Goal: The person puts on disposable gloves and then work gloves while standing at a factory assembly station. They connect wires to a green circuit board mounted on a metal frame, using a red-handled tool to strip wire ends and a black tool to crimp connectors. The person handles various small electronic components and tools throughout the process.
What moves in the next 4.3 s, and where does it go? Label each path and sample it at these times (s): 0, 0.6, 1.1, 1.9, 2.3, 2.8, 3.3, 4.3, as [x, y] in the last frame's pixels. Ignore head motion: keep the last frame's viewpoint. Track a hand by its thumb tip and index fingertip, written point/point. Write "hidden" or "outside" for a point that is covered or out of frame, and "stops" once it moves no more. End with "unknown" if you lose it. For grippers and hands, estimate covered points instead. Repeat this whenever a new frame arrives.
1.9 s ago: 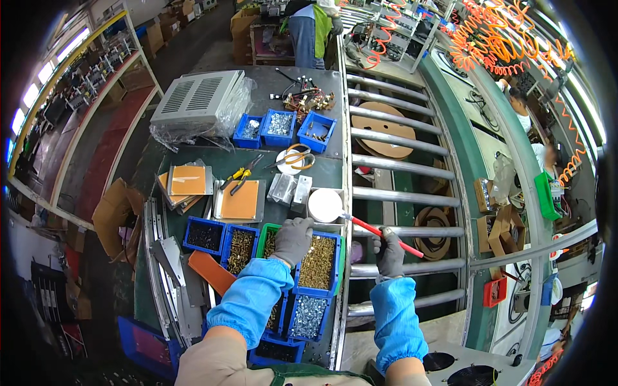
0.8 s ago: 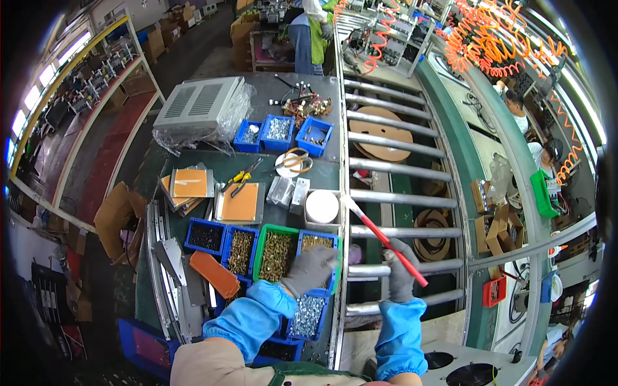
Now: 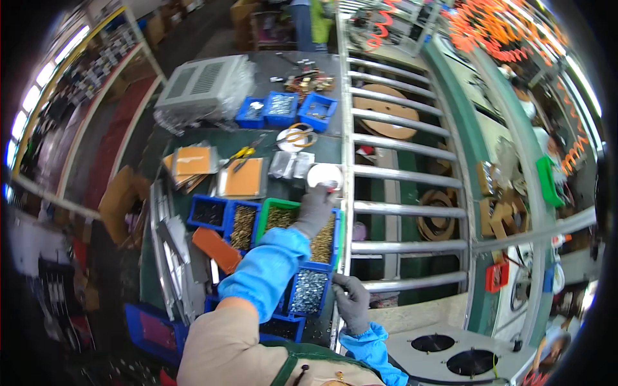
left hand: [336, 194]/[331, 189] [269, 252]/[268, 243] [314, 277]/[316, 262] [405, 262]/[409, 247] [370, 172]/[401, 183] [418, 263]/[428, 261] outside [401, 360]/[415, 340]
right hand: [336, 287]/[337, 278] [332, 298]/[332, 289] [332, 314]/[336, 302] [356, 379]/[358, 370] [357, 378]/[359, 371] [355, 382]/[357, 376] outside outside

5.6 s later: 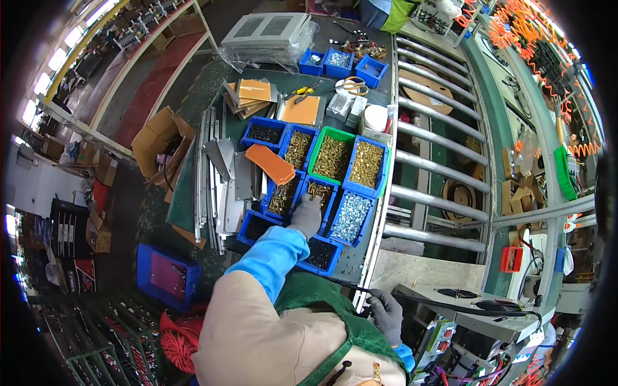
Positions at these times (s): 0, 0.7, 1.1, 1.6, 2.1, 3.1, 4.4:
red wire bundle with white connector: outside outside outside outside outside [441, 384] [441, 365]
left hand: [315, 208]/[316, 202] [280, 199]/[281, 197] [278, 197]/[276, 195] [296, 212]/[300, 209] [389, 304]/[390, 308] [432, 371]/[441, 361] [429, 371]/[434, 369]
right hand: [373, 301]/[371, 295] [372, 297]/[371, 291] [372, 298]/[375, 289] [373, 305]/[377, 295] [390, 310]/[392, 301] outside outside

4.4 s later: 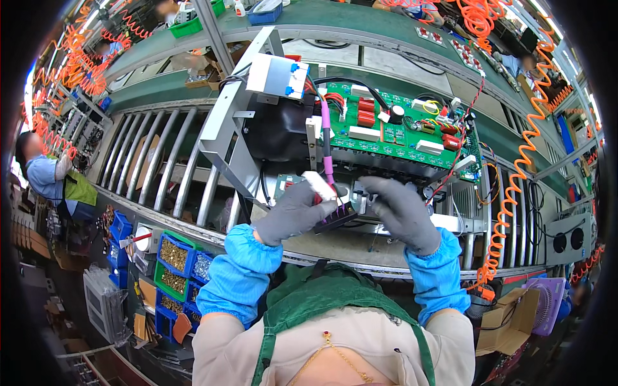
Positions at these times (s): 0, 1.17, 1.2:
red wire bundle with white connector: [323, 196] [338, 191] [338, 191]
left hand: [337, 207]/[340, 195] [294, 165]/[322, 167] [283, 164]/[318, 164]
right hand: [376, 205]/[367, 183] [391, 94]/[388, 75] [399, 107]/[395, 87]

